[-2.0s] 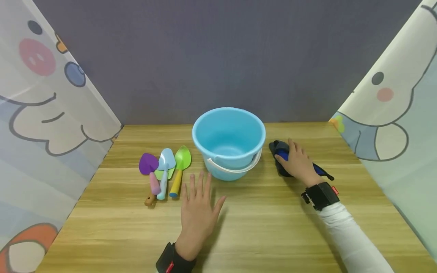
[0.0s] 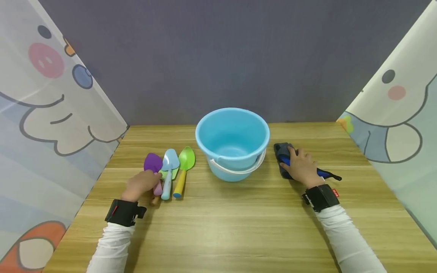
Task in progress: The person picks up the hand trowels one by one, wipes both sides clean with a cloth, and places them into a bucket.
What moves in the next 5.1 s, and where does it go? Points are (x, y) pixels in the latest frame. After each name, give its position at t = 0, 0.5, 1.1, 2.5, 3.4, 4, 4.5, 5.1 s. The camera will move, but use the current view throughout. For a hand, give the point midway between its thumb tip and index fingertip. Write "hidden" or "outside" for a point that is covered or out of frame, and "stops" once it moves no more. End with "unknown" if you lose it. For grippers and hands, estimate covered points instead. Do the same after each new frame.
purple trowel with pink handle: (154, 169) (151, 160) (165, 136) (232, 135) (235, 127) (238, 128) (239, 131) (240, 137)
dark gray and blue cloth: (290, 162) (290, 162) (291, 162) (301, 121) (238, 142) (240, 142) (241, 141) (246, 139)
left hand: (151, 184) (146, 174) (158, 149) (224, 146) (225, 152) stops
right hand: (288, 156) (289, 156) (290, 157) (307, 115) (241, 143) (242, 142) (244, 139) (250, 137)

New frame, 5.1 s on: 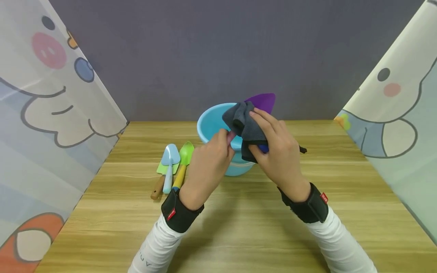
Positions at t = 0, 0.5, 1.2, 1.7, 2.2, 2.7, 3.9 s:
purple trowel with pink handle: (242, 124) (240, 130) (239, 131) (237, 131) (234, 129) (231, 127) (238, 125)
dark gray and blue cloth: (248, 128) (253, 124) (262, 117) (268, 114) (281, 109) (287, 113) (245, 129)
left hand: (226, 143) (226, 146) (228, 144) (226, 142) (223, 138) (222, 134) (224, 139)
right hand: (251, 127) (257, 123) (269, 115) (276, 111) (292, 104) (296, 109) (251, 127)

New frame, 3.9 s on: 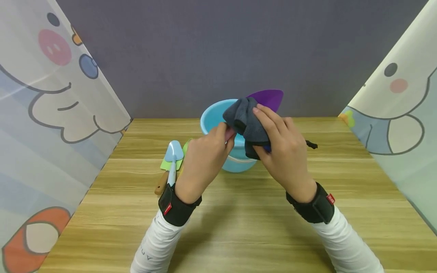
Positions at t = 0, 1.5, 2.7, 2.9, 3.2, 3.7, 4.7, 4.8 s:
dark gray and blue cloth: (249, 124) (292, 103) (281, 112) (270, 115) (260, 120) (247, 131) (253, 127) (256, 125)
left hand: (228, 134) (233, 136) (233, 131) (233, 131) (231, 130) (228, 136) (235, 138) (236, 138)
right hand: (255, 122) (304, 98) (291, 109) (281, 112) (269, 119) (250, 131) (259, 123) (261, 122)

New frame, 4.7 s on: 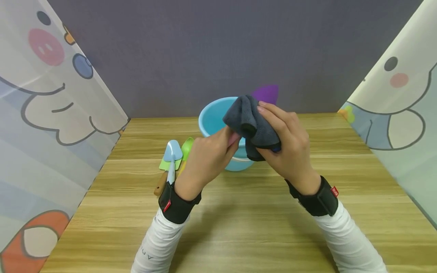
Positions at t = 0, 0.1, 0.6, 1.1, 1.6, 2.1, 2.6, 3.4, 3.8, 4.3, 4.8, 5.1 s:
purple trowel with pink handle: (246, 124) (248, 124) (248, 128) (248, 128) (244, 125) (235, 119) (237, 116) (245, 124) (248, 127) (249, 130) stops
dark gray and blue cloth: (253, 125) (256, 124) (273, 112) (289, 100) (300, 98) (284, 114) (241, 137) (247, 133) (253, 129) (259, 124) (271, 115) (281, 108)
left hand: (234, 137) (235, 137) (238, 138) (236, 139) (232, 136) (225, 131) (223, 142) (229, 145) (234, 141) (235, 141) stops
right hand: (259, 122) (261, 120) (281, 106) (299, 94) (309, 91) (292, 111) (246, 137) (251, 130) (259, 125) (266, 121) (278, 110) (288, 103)

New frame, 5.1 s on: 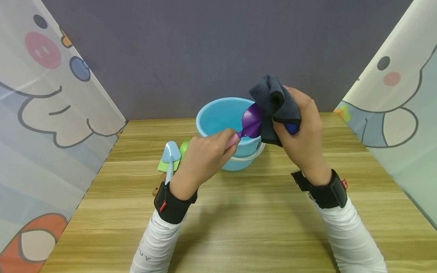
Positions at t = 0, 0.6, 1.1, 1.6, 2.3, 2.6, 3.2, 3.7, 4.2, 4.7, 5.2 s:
purple trowel with pink handle: (245, 131) (242, 129) (238, 127) (235, 120) (227, 110) (236, 115) (238, 120) (240, 122) (240, 125) (236, 124) (231, 122)
dark gray and blue cloth: (276, 107) (283, 102) (286, 100) (290, 99) (250, 122) (240, 124) (241, 125) (248, 119) (257, 113) (261, 110) (269, 104)
left hand: (234, 140) (230, 135) (229, 135) (223, 130) (218, 126) (220, 135) (226, 141) (226, 142) (226, 143) (227, 132) (219, 131)
right hand: (283, 101) (292, 94) (297, 92) (298, 93) (258, 119) (246, 123) (246, 122) (255, 114) (264, 107) (269, 104) (279, 99)

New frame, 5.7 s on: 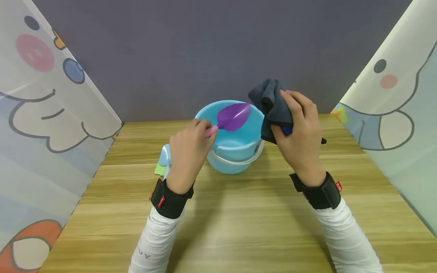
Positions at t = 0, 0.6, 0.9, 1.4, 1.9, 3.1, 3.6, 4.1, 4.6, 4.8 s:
purple trowel with pink handle: (221, 125) (227, 141) (227, 141) (225, 142) (225, 142) (225, 142) (225, 142) (225, 142) (225, 142) hidden
dark gray and blue cloth: (273, 107) (271, 109) (271, 109) (267, 111) (265, 112) (253, 127) (248, 129) (259, 126) (258, 129) (253, 133)
light blue trowel: (167, 166) (167, 166) (167, 166) (167, 166) (167, 166) (164, 162) (163, 138) (206, 114) (233, 123) (231, 124)
left hand: (211, 130) (218, 131) (223, 136) (228, 127) (174, 148) (158, 173) (154, 150) (194, 124) (223, 130) (224, 132)
right hand: (282, 103) (279, 103) (279, 103) (275, 105) (272, 106) (260, 123) (256, 125) (265, 122) (266, 127) (260, 132)

